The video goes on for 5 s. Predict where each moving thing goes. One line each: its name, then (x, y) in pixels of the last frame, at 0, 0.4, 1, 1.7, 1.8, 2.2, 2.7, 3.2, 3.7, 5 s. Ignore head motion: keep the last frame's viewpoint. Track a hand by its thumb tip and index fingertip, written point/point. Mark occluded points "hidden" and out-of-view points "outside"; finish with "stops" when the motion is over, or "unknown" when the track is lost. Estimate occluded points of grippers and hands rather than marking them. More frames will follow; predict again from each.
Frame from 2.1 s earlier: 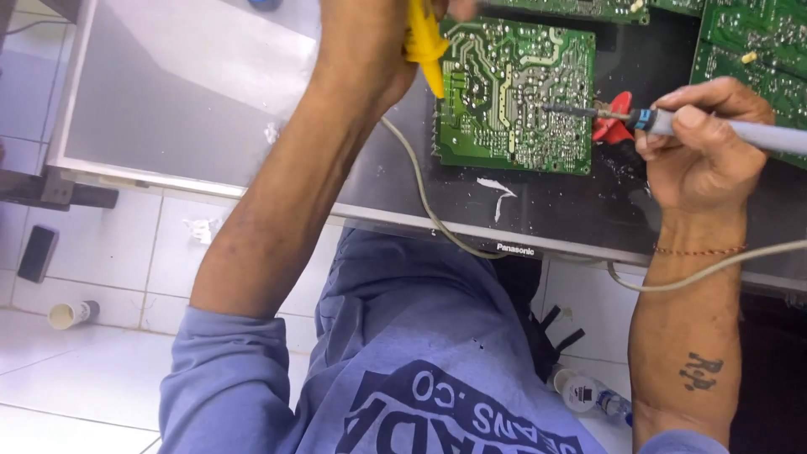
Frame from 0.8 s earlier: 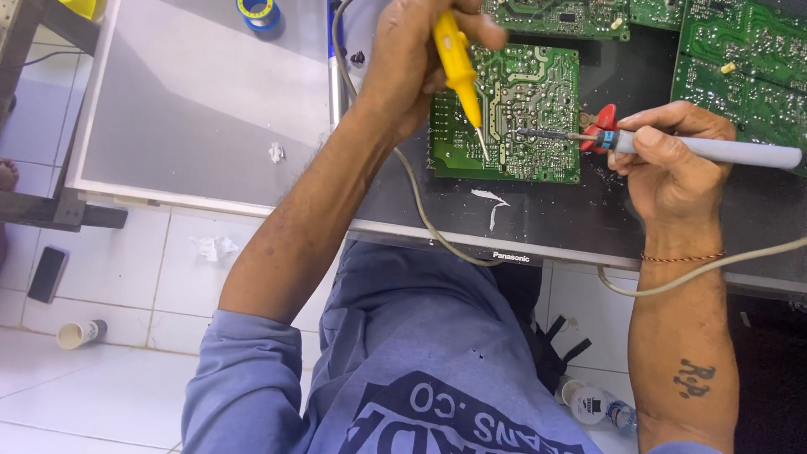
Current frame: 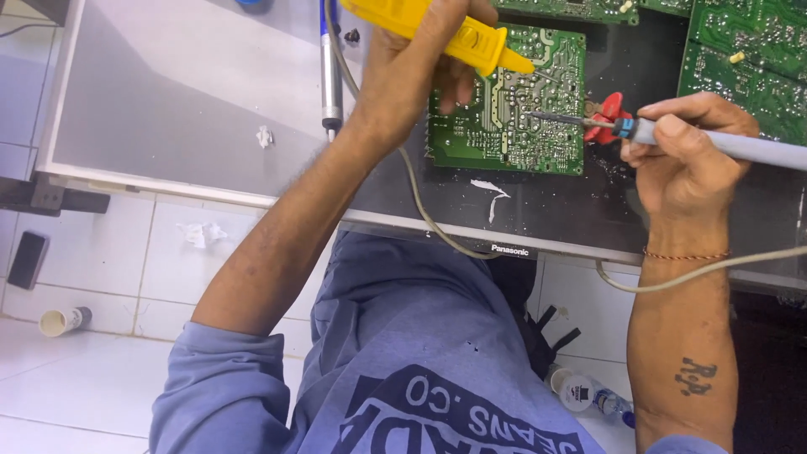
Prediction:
yellow solder wire dispenser: (435, 28) (416, 48) stops
grey soldering iron: (687, 137) (687, 144) (672, 140) stops
left hand: (453, 11)/(485, 27) (473, 41)/(468, 54) (473, 41)/(466, 58) (473, 47)/(467, 71) stops
right hand: (655, 122)/(641, 113) (665, 128)/(659, 122) (640, 126)/(635, 116) stops

